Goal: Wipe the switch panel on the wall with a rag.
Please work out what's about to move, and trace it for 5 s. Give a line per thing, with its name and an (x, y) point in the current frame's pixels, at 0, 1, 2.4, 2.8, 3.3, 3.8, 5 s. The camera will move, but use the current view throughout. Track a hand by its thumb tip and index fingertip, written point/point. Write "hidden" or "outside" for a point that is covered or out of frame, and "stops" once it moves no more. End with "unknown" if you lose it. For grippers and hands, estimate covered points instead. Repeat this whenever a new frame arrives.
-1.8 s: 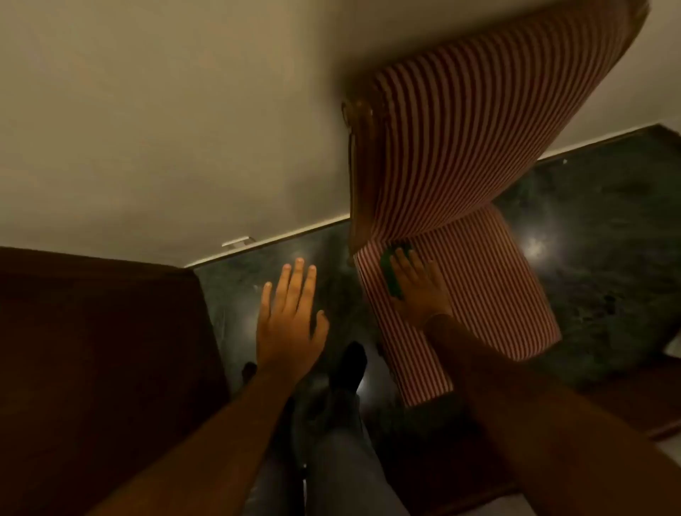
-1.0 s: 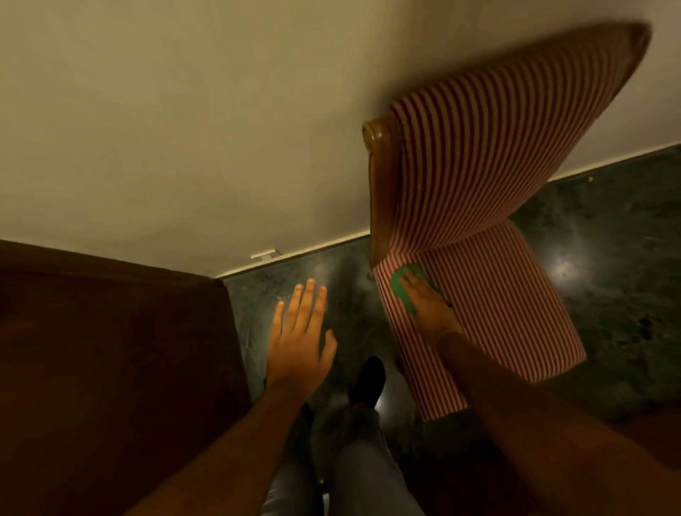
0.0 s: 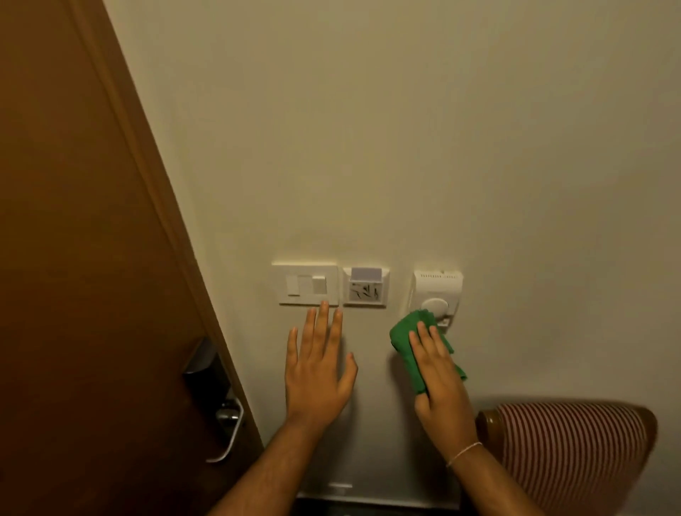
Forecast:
green rag: (420, 346) (388, 312) (390, 302) (386, 321) (384, 315) (377, 314) (366, 305)
left hand: (348, 354)/(330, 306) (328, 269)/(303, 231) stops
right hand: (421, 384)/(416, 330) (382, 342)/(383, 297) (383, 325)/(386, 286) (378, 347)/(382, 305) (377, 337)/(379, 301) (370, 334)/(374, 295) (355, 327)/(364, 288)

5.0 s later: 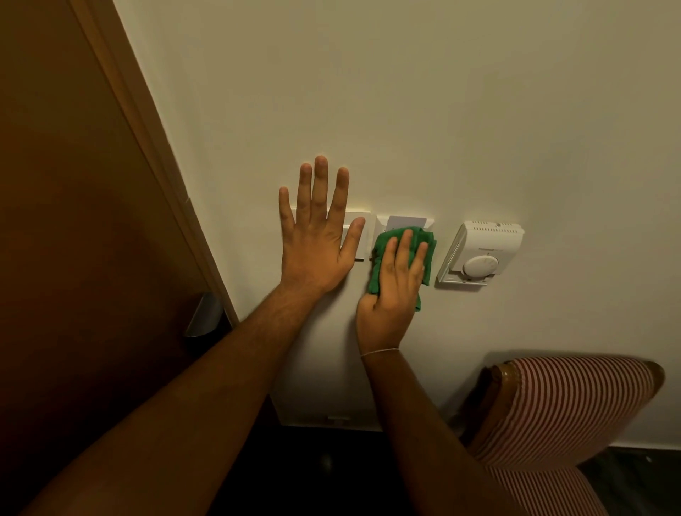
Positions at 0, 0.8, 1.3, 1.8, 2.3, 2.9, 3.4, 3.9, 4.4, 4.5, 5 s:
green rag: (402, 261) (431, 264) (390, 260) (424, 275) (388, 273) (399, 273) (393, 265) (427, 271) (422, 284) (422, 286) (445, 358)
left hand: (358, 216)/(332, 167) (359, 218)/(333, 168) (359, 216)/(334, 167) (363, 216)/(336, 167) (363, 219)/(337, 170) (363, 218)/(337, 170) (362, 220)/(336, 169) (361, 222)/(337, 171) (360, 224)/(337, 169) (360, 224)/(338, 171) (373, 361)/(352, 328)
right hand: (386, 285)/(404, 241) (416, 291)/(433, 246) (377, 282)/(385, 240) (411, 302)/(424, 256) (373, 292)/(381, 249) (383, 294)/(390, 250) (383, 288)/(379, 244) (420, 298)/(414, 251) (410, 315)/(409, 264) (412, 320)/(408, 268) (440, 396)/(424, 342)

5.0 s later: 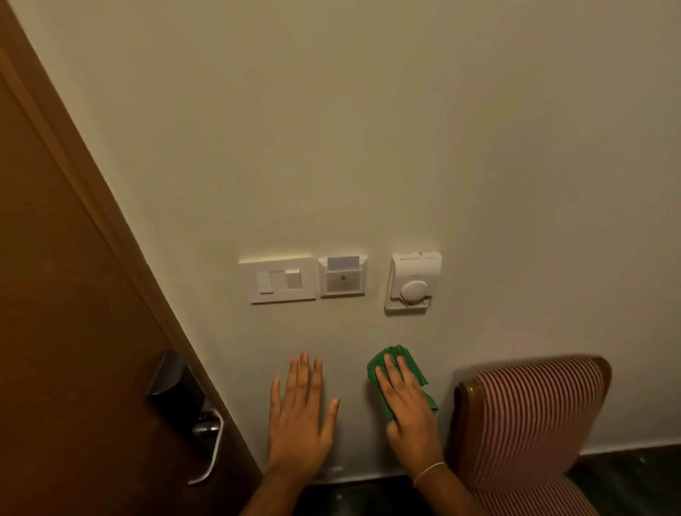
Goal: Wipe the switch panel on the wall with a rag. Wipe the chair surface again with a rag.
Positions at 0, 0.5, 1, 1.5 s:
green rag: (399, 379) (506, 506) outside outside
left hand: (332, 392)/(312, 364) (414, 510)/(392, 466) outside/(418, 501) outside/(406, 514)
right hand: (400, 416)/(378, 367) outside/(486, 499) outside outside/(486, 506)

